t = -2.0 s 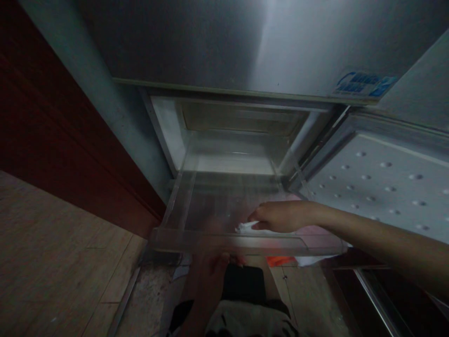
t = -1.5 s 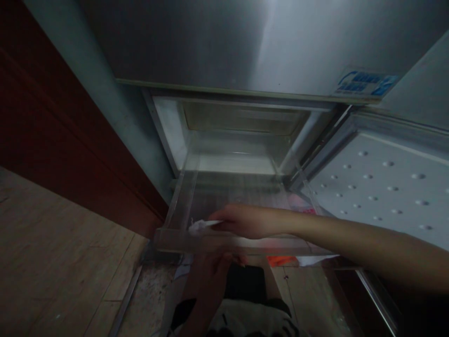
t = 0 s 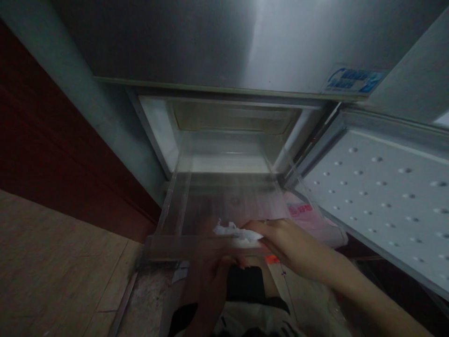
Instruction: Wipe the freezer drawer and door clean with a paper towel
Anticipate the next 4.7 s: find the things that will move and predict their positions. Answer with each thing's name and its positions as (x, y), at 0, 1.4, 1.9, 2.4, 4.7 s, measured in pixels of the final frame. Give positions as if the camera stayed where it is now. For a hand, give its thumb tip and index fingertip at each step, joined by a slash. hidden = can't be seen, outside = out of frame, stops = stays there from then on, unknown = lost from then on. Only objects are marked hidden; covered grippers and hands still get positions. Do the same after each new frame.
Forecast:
white paper towel: (237, 233) (283, 194) (300, 166) (371, 200) (259, 203)
clear plastic freezer drawer: (229, 200) hidden (231, 184) (233, 185) hidden
right hand: (259, 240)/(238, 235) (302, 206)/(287, 192) (323, 171)/(305, 179) (365, 218)/(361, 195) (265, 214)/(246, 193)

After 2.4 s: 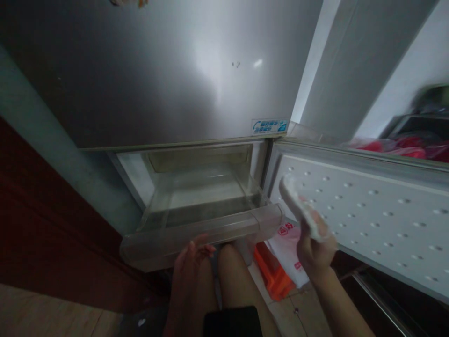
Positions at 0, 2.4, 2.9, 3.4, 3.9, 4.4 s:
white paper towel: (300, 208) (224, 228) (252, 219) (136, 246) (208, 233) (269, 220)
right hand: (302, 223)/(293, 205) (232, 238)/(210, 221) (257, 234)/(241, 210) (124, 263)/(119, 239) (210, 243)/(191, 230) (274, 238)/(260, 210)

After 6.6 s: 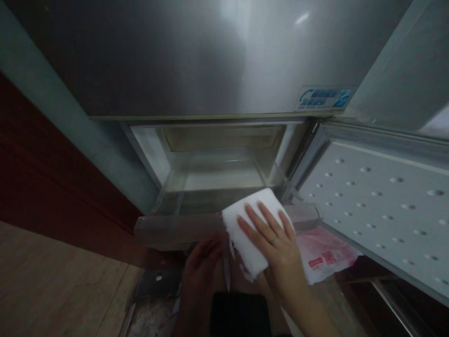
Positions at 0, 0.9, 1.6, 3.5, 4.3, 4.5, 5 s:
white paper towel: (255, 228) (191, 234) (248, 228) (238, 228) (227, 231) (192, 235) (154, 242)
left hand: (218, 248)/(215, 236) (228, 236)/(225, 223) unknown
right hand: (255, 239)/(238, 219) (185, 250)/(173, 225) (251, 240)/(232, 218) (240, 238)/(221, 215) (226, 245)/(211, 218) (187, 250)/(174, 225) (148, 260)/(136, 237)

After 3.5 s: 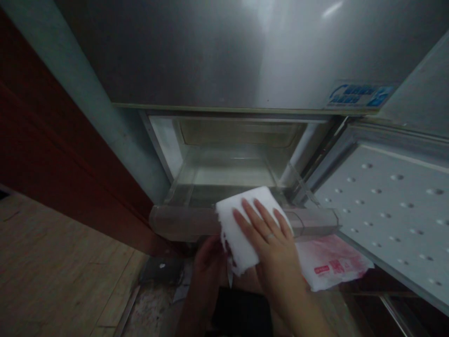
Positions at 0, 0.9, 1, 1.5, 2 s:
white paper towel: (250, 227) (239, 228) (204, 228) (168, 231) (273, 232)
right hand: (252, 237)/(234, 212) (237, 242)/(224, 213) (199, 242)/(187, 216) (161, 248)/(150, 225) (273, 246)/(258, 219)

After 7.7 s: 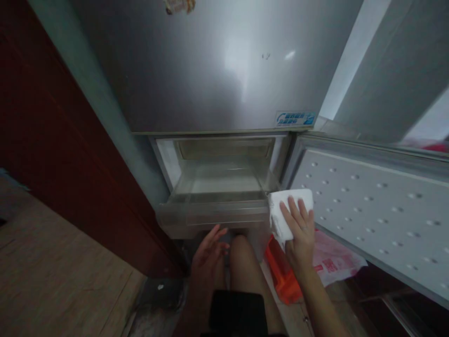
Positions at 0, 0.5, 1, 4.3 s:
white paper towel: (290, 214) (258, 218) (209, 217) (252, 220)
left hand: (221, 244)/(218, 227) (227, 266)/(229, 251) (204, 252)/(207, 222) (253, 231)/(270, 215)
right hand: (288, 224)/(283, 205) (264, 235)/(250, 208) (215, 233)/(202, 212) (267, 233)/(290, 219)

